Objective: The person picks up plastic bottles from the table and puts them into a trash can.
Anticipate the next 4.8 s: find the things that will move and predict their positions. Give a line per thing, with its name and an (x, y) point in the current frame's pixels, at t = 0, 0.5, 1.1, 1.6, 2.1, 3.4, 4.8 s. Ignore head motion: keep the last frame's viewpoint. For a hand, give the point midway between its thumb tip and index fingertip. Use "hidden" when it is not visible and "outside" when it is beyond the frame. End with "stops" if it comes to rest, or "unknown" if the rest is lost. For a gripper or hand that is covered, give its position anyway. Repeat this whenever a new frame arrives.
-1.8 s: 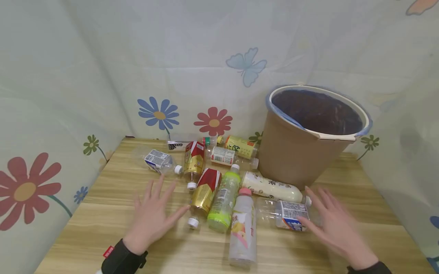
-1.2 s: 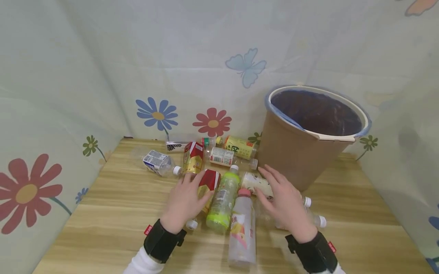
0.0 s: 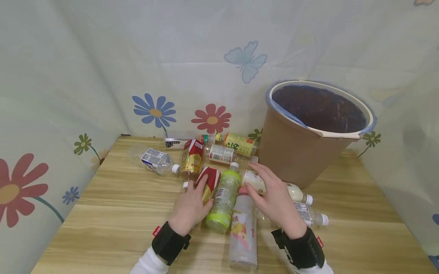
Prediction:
bottle with red and gold label: (206, 190) (205, 185) (218, 177) (227, 178) (238, 179) (256, 153) (296, 87)
left hand: (214, 186) (212, 180) (221, 171) (226, 172) (230, 175) (228, 167) (226, 168)
right hand: (249, 173) (251, 172) (244, 173) (239, 173) (243, 171) (258, 146) (300, 81)

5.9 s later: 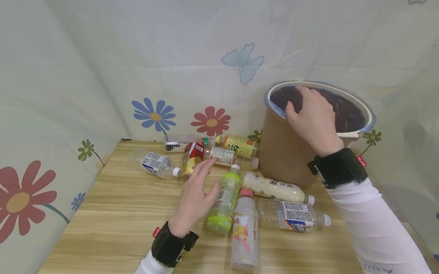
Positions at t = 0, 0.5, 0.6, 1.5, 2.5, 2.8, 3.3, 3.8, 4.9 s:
bottle with lime green label: (225, 202) (225, 202) (225, 202) (228, 196) (225, 193) (226, 193) (225, 191) (222, 180) (229, 168)
left hand: (221, 169) (226, 176) (228, 178) (232, 191) (225, 191) (225, 192) (224, 191) (220, 181) (228, 171)
right hand: (293, 96) (277, 136) (275, 144) (263, 160) (262, 161) (262, 161) (262, 161) (260, 162) (244, 164)

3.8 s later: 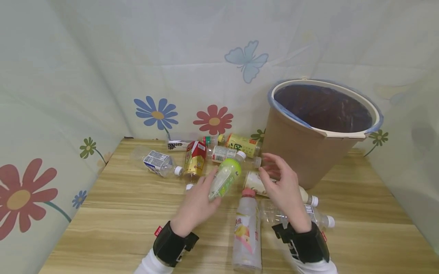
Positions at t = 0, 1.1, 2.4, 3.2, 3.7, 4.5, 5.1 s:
bottle with lime green label: (224, 180) (232, 168) (244, 174) (247, 171) (256, 155) (320, 76) (329, 84)
left hand: (223, 180) (231, 170) (231, 172) (232, 174) (234, 172) (248, 171) (253, 177)
right hand: (263, 161) (247, 163) (249, 163) (252, 163) (262, 148) (323, 72) (332, 82)

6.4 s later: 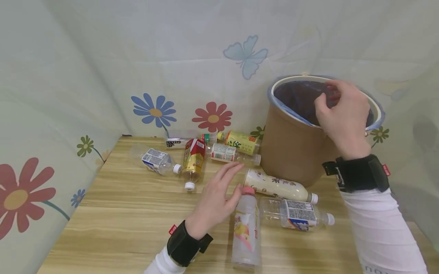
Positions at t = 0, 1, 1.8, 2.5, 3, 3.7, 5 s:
frosted bottle with pink cap: (246, 228) (246, 228) (250, 225) (230, 209) (225, 205) (222, 195) (233, 174)
left hand: (245, 174) (254, 200) (256, 209) (233, 199) (229, 200) (224, 186) (232, 171)
right hand: (325, 89) (277, 158) (273, 160) (274, 160) (272, 160) (269, 162) (247, 166)

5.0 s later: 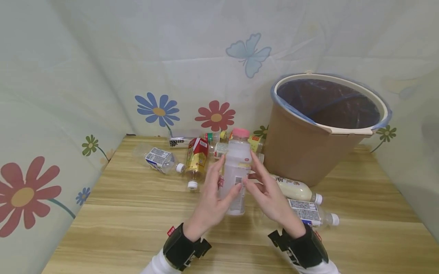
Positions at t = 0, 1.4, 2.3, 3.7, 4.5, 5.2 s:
frosted bottle with pink cap: (236, 173) (252, 177) (282, 115) (326, 95) (311, 119) (311, 119)
left hand: (235, 170) (237, 171) (252, 167) (255, 176) (251, 175) (252, 192)
right hand: (250, 165) (254, 166) (284, 103) (330, 90) (324, 89) (276, 152)

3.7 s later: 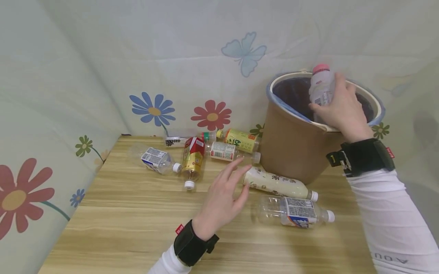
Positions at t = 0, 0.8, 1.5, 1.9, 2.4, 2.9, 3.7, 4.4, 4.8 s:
frosted bottle with pink cap: (322, 93) (307, 117) stops
clear bottle with blue and white label: (295, 212) (295, 212) (295, 212) (295, 212) (290, 211) (291, 211) (251, 208) (250, 210) (249, 213)
left hand: (252, 175) (249, 174) (249, 191) (250, 204) (247, 209) (245, 208) (232, 183) stops
right hand: (325, 88) (320, 87) (273, 150) (268, 175) (279, 200) (282, 207) (244, 200) (244, 205) (241, 209)

